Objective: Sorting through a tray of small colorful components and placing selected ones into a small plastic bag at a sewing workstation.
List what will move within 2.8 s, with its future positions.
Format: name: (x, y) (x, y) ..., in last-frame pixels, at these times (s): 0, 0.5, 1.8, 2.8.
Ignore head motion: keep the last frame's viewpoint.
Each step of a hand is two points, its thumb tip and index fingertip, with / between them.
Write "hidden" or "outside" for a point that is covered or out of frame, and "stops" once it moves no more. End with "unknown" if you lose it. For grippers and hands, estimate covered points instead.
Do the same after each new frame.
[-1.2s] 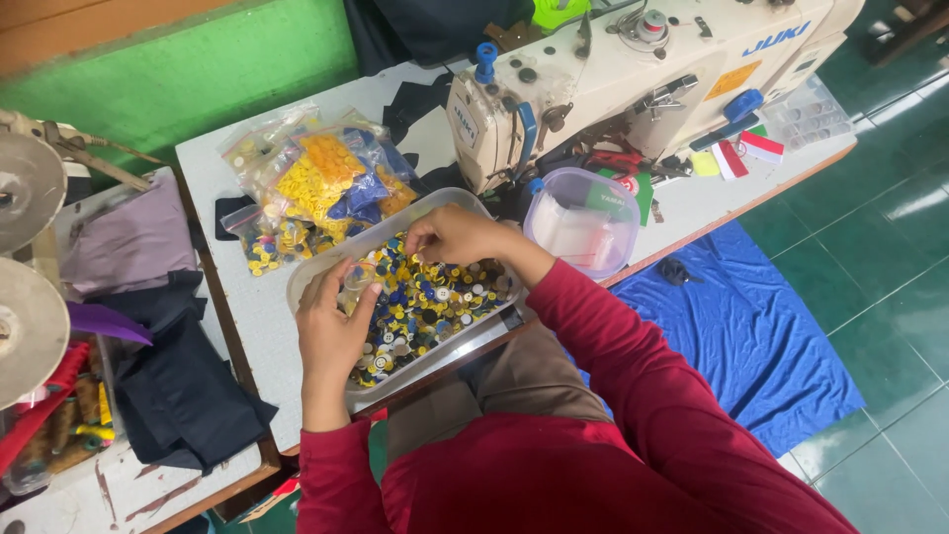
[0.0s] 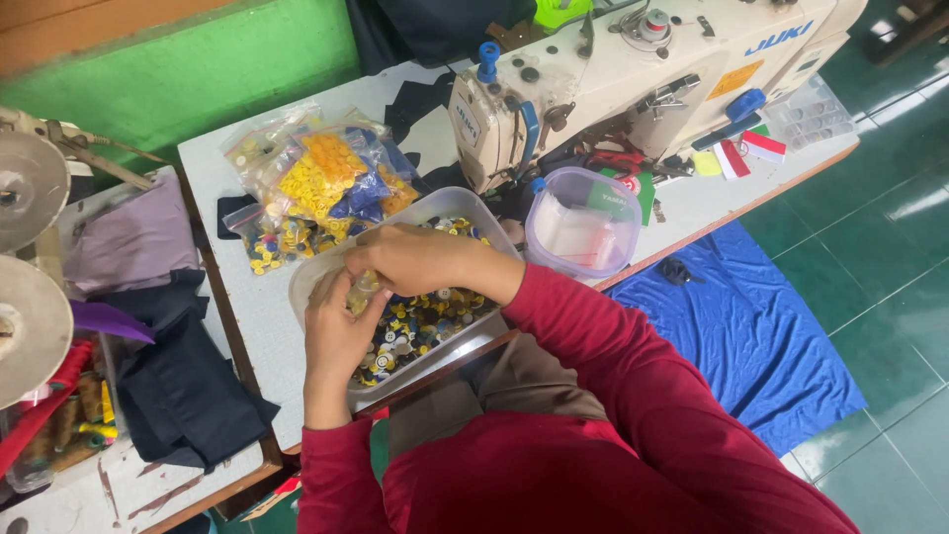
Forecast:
right hand: (378, 272)/(356, 278) (443, 244)/(441, 249) (427, 260)/(428, 259) (426, 247)/(413, 244)

